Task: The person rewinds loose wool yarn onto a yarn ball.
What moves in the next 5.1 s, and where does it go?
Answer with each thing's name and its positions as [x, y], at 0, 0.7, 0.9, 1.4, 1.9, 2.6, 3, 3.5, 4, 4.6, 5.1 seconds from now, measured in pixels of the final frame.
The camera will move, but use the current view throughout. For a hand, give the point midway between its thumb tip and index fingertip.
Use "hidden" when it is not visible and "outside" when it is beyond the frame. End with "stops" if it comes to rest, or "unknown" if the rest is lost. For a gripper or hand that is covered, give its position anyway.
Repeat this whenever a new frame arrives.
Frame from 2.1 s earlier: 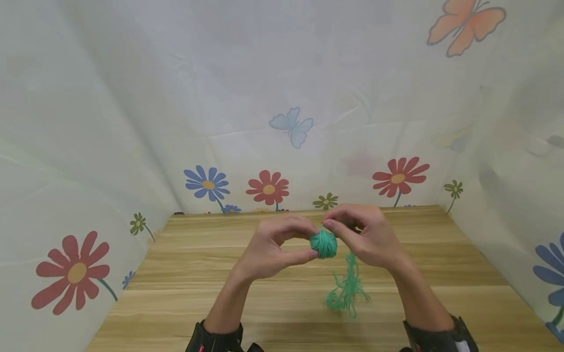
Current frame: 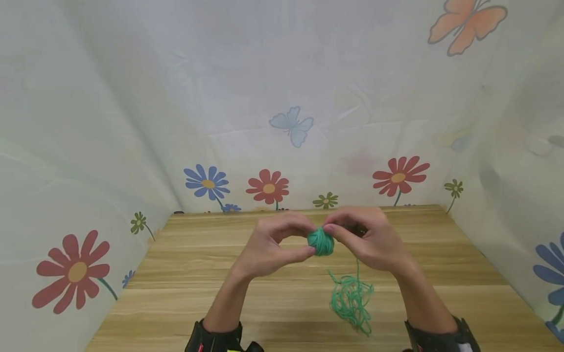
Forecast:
green yarn ball with loose tail: [321, 242] [321, 239] [314, 229] [308, 219] [312, 225] [322, 242] [322, 241] [310, 220] [311, 221] [316, 234] [317, 224]
left hand: [318, 240] [316, 239] [311, 230] [306, 220] [311, 226] [318, 240] [317, 239] [307, 221] [309, 223] [313, 232] [314, 222]
right hand: [328, 229] [321, 224] [320, 230] [320, 245] [328, 243] [327, 222] [326, 215] [320, 242] [326, 242] [327, 227] [323, 219]

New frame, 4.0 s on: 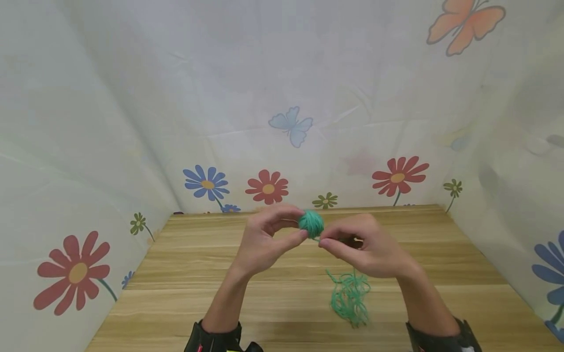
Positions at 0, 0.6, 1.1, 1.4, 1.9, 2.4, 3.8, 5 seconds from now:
green yarn ball with loose tail: [311, 224] [316, 237] [317, 226] [313, 225] [317, 229] [317, 230] [319, 231] [309, 216]
right hand: [326, 245] [327, 230] [323, 222] [321, 224] [327, 220] [323, 218] [328, 224] [317, 236]

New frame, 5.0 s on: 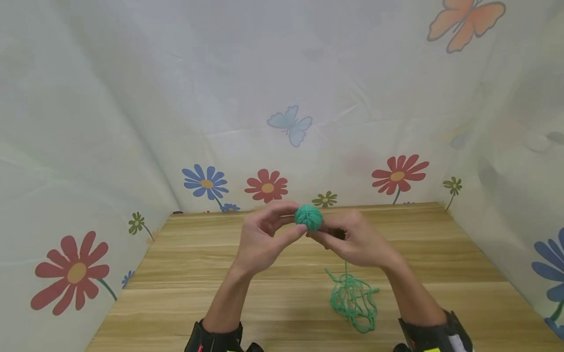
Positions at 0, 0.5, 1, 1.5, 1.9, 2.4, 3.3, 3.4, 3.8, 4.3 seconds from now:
green yarn ball with loose tail: [308, 218] [309, 219] [317, 230] [321, 239] [320, 235] [309, 217] [317, 229] [318, 231] [321, 237] [321, 237]
left hand: [307, 219] [309, 222] [315, 231] [318, 239] [316, 236] [307, 219] [315, 229] [315, 231] [317, 237] [316, 236]
right hand: [317, 238] [323, 238] [326, 226] [327, 218] [321, 221] [317, 243] [327, 229] [327, 227] [328, 220] [324, 216]

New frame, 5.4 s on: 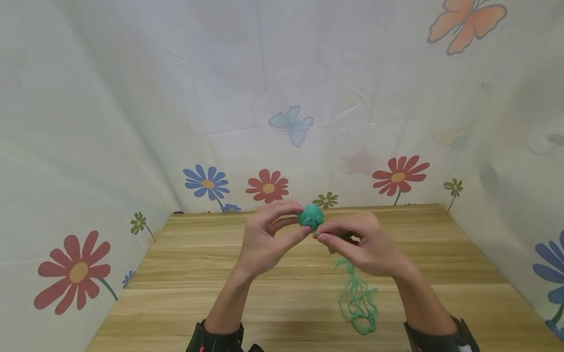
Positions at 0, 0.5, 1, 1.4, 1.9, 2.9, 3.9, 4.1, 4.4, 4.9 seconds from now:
green yarn ball with loose tail: [311, 217] [319, 233] [323, 243] [325, 243] [315, 224] [316, 227] [323, 245] [322, 240] [317, 231] [309, 219]
left hand: [311, 221] [317, 233] [319, 241] [319, 241] [311, 224] [315, 229] [318, 243] [317, 240] [313, 231] [306, 221]
right hand: [322, 239] [327, 226] [327, 222] [324, 220] [318, 243] [329, 233] [328, 219] [319, 229] [320, 239] [319, 247]

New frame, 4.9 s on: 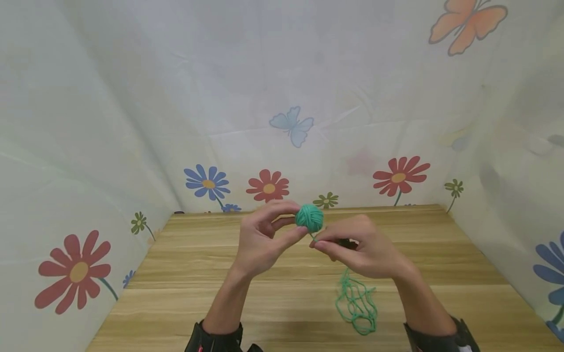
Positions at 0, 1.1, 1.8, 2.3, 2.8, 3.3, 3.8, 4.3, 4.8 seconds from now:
green yarn ball with loose tail: [309, 219] [321, 237] [327, 248] [318, 230] [311, 218] [316, 227] [320, 234] [323, 247] [320, 237]
left hand: [306, 221] [318, 238] [320, 245] [313, 229] [309, 220] [315, 229] [317, 234] [318, 245] [315, 236]
right hand: [319, 247] [330, 227] [325, 221] [320, 238] [320, 243] [330, 231] [332, 227] [332, 224] [320, 226]

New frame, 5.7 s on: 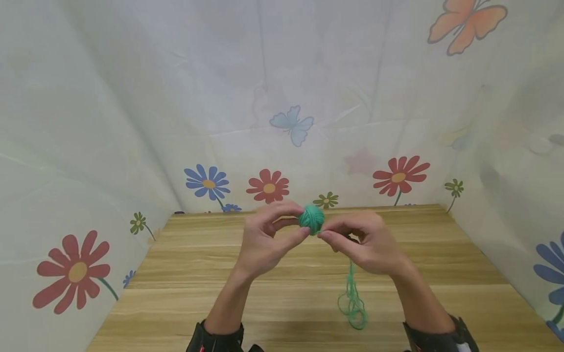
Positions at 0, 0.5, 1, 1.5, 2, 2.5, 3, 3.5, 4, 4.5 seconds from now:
green yarn ball with loose tail: [312, 219] [318, 229] [324, 245] [321, 239] [311, 219] [313, 222] [319, 231] [325, 243] [325, 245] [313, 224]
left hand: [310, 222] [316, 231] [320, 243] [315, 237] [307, 220] [311, 223] [316, 231] [320, 241] [318, 242] [309, 223]
right hand: [325, 236] [332, 228] [331, 225] [321, 230] [318, 245] [325, 239] [330, 231] [331, 225] [326, 219] [318, 244]

